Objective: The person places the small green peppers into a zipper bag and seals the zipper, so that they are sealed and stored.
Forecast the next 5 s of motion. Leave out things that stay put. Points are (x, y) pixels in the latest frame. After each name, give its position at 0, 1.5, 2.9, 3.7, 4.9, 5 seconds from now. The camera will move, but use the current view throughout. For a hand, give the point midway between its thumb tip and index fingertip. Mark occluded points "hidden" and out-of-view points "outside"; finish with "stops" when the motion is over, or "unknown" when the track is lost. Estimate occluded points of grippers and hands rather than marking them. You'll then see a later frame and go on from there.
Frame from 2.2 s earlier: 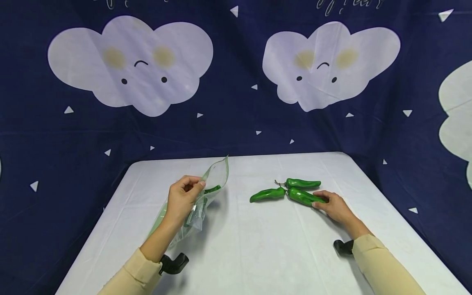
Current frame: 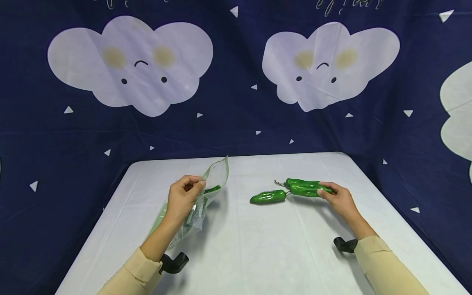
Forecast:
green pepper: (308, 189) (290, 178) (265, 175) (253, 171) (239, 172) (238, 172)
right hand: (319, 187) (301, 175) (277, 171) (264, 165) (249, 165) (248, 165)

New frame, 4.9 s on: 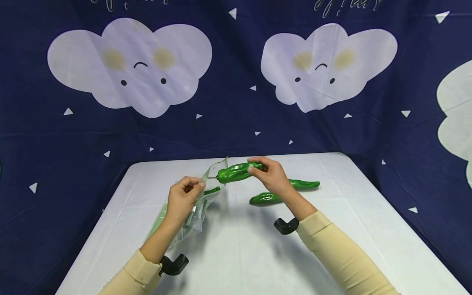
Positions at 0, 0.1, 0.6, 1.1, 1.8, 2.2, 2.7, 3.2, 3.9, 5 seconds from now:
green pepper: (238, 172) (237, 172) (232, 174) (228, 175) (225, 176) (222, 179) hidden hidden hidden hidden
right hand: (249, 166) (247, 166) (243, 166) (238, 168) (236, 168) (232, 169) (230, 169) (234, 169) (243, 171) (256, 173)

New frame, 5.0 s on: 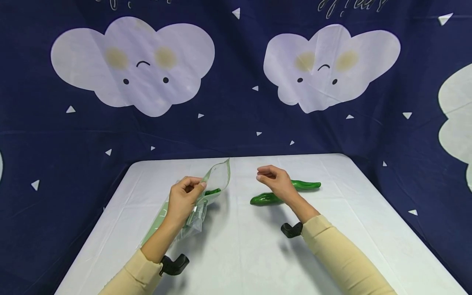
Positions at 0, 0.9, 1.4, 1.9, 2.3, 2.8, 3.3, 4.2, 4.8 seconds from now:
right hand: (258, 174) (268, 177) (273, 181) (277, 185) (278, 187) (278, 189) (280, 190) (280, 196) (280, 198)

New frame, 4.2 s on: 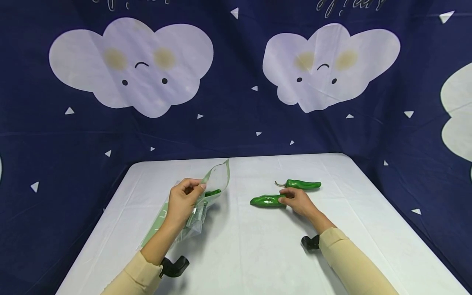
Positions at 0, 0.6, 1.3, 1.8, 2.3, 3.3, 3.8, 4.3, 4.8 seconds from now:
green pepper: (268, 202) (268, 202) (268, 202) (271, 197) (268, 191) (260, 179) (258, 176) (256, 175) (253, 174)
right hand: (281, 196) (280, 199) (280, 201) (282, 196) (280, 190) (273, 180) (272, 176) (270, 174) (268, 173)

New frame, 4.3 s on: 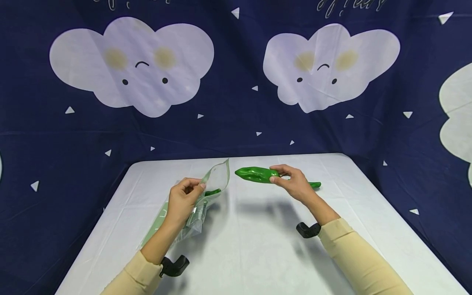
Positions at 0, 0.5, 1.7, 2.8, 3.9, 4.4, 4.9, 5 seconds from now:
green pepper: (257, 175) (253, 174) (242, 173) (236, 175) (231, 177) (229, 177) stops
right hand: (271, 174) (268, 173) (256, 172) (249, 173) (243, 174) (241, 174) stops

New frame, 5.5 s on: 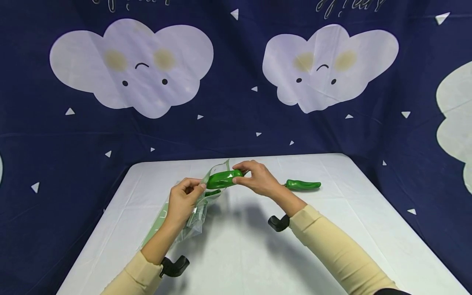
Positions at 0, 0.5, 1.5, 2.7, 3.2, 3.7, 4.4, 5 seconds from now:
green pepper: (223, 179) (221, 180) (218, 184) (208, 193) stops
right hand: (233, 175) (230, 176) (224, 177) (236, 174) (246, 173) (255, 174) (266, 175) (277, 176)

